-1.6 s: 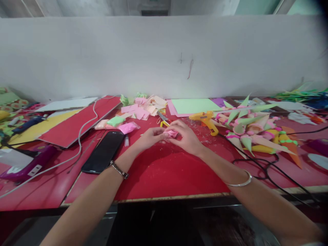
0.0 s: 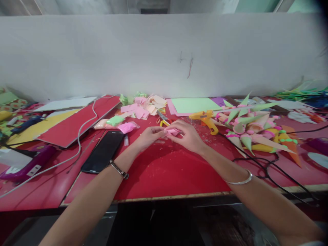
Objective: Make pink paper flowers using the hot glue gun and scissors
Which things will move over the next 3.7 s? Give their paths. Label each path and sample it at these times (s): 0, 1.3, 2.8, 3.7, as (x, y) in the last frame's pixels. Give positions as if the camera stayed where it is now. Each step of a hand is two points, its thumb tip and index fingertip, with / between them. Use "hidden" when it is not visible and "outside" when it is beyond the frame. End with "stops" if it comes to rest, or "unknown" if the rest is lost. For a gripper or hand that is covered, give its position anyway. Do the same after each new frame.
pink paper flower: (173, 132) (171, 132) (174, 128) (176, 124)
light green paper cone: hidden hidden (153, 132) (160, 129)
left hand: (168, 133)/(169, 133) (168, 132)/(166, 133) (157, 139)/(155, 131) (164, 136)/(164, 131)
right hand: (169, 135)/(166, 131) (168, 138)/(164, 130) (172, 130)/(170, 126) (175, 127)/(173, 121)

